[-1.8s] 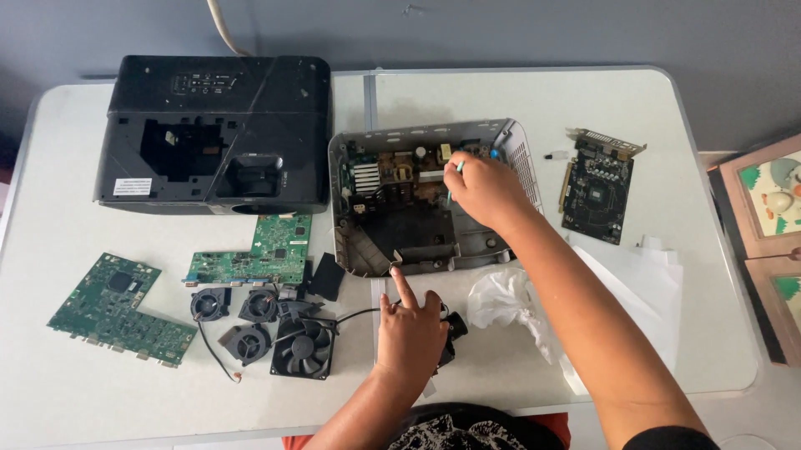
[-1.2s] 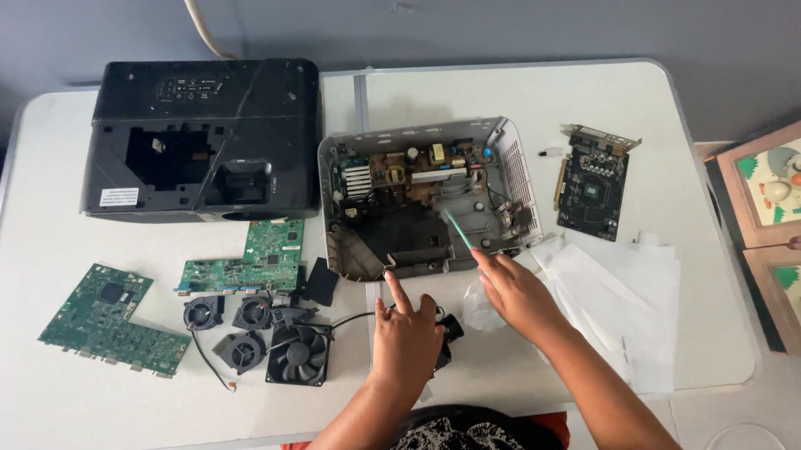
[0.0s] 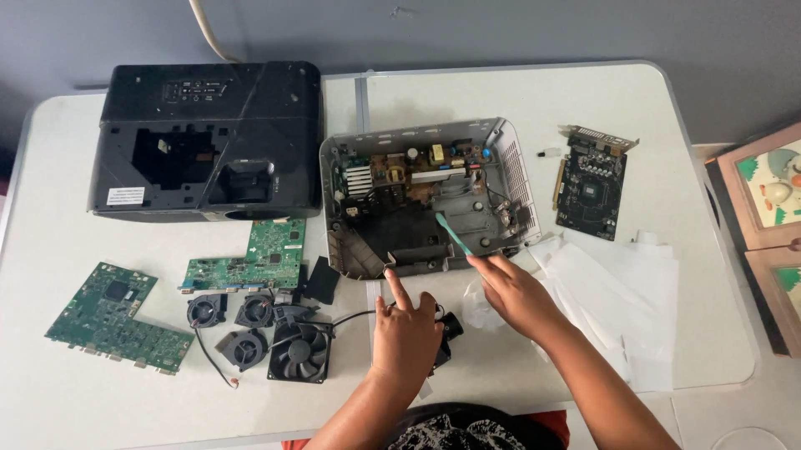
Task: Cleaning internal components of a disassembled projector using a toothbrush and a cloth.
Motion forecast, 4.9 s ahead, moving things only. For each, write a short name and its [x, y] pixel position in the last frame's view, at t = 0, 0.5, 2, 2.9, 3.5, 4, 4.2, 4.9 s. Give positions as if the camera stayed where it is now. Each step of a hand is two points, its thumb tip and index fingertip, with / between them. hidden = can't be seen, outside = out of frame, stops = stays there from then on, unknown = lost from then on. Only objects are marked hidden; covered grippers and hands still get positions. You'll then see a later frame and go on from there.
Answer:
mint green toothbrush: [467, 251] [472, 250] [465, 241] [449, 230] [423, 220] [465, 229] [468, 233] [482, 237]
right hand: [485, 286]/[469, 258] [490, 280]/[474, 253] [489, 270]/[474, 246] [479, 252]/[458, 234] [452, 235]/[430, 221] [494, 255]/[474, 232] [499, 257]/[479, 236] [506, 264]/[490, 238]

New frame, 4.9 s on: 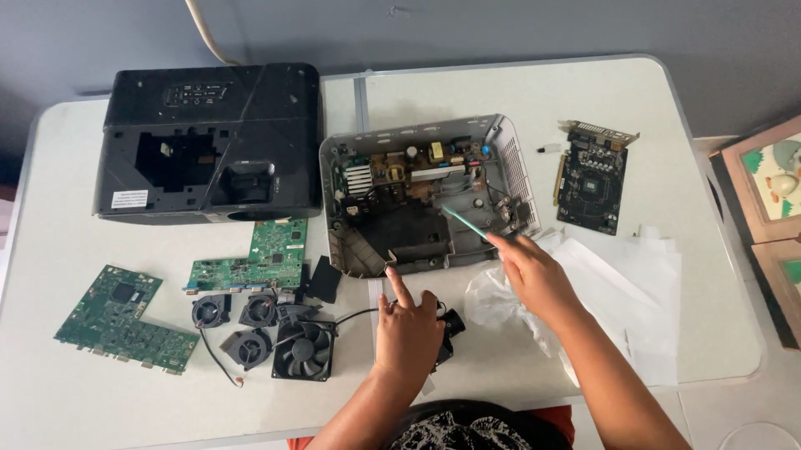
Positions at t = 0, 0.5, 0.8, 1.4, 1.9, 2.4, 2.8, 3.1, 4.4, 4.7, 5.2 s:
mint green toothbrush: [482, 234] [485, 244] [501, 246] [503, 251] [503, 259] [518, 248] [487, 326] [419, 322] [408, 298] [386, 290] [393, 278]
crumpled white cloth: [497, 299] [497, 299] [497, 299] [497, 299] [497, 299] [497, 299] [497, 299] [497, 299] [521, 263] [464, 218] [469, 207]
left hand: [440, 326]/[420, 300] [440, 326]/[419, 299] [439, 326]/[420, 298] [440, 327]/[420, 302] [440, 326]/[420, 301] [441, 328]/[418, 305] [474, 337]/[462, 312] [430, 322]/[440, 320] [420, 307]/[427, 295] [395, 291]/[409, 287] [403, 282]/[415, 274]
right hand: [506, 260]/[490, 234] [515, 272]/[495, 244] [534, 266]/[511, 249] [545, 262]/[516, 253] [537, 274]/[509, 259] [557, 277]/[537, 259] [509, 356]/[494, 344] [515, 338]/[501, 320] [537, 271]/[529, 249] [474, 235]/[464, 214] [486, 218]/[472, 206]

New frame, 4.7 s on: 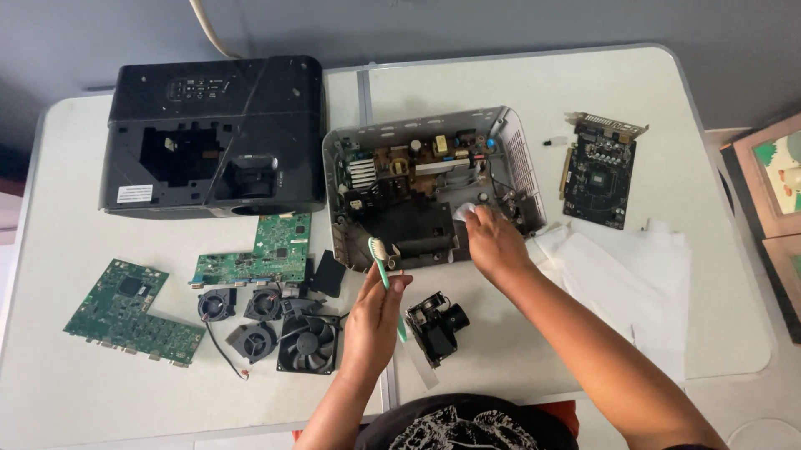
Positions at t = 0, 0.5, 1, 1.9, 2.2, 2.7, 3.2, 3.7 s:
mint green toothbrush: [388, 286] [395, 274] stops
crumpled white cloth: [467, 214] [473, 203] [481, 188] [449, 203] [468, 190] [453, 209] [459, 203] [463, 208]
left hand: [397, 287]/[411, 282] [405, 278]/[418, 270] [409, 277]/[420, 269] [407, 279]/[418, 270] [408, 278]/[419, 269] [407, 278]/[418, 267] [408, 279]/[419, 270] [405, 281]/[416, 278]
right hand: [477, 230]/[467, 209] [489, 213]/[475, 201] [503, 194]/[482, 180] [463, 217]/[454, 208] [482, 190]/[468, 181] [453, 216]/[458, 222] [460, 209]/[460, 204] [470, 203]/[467, 201]

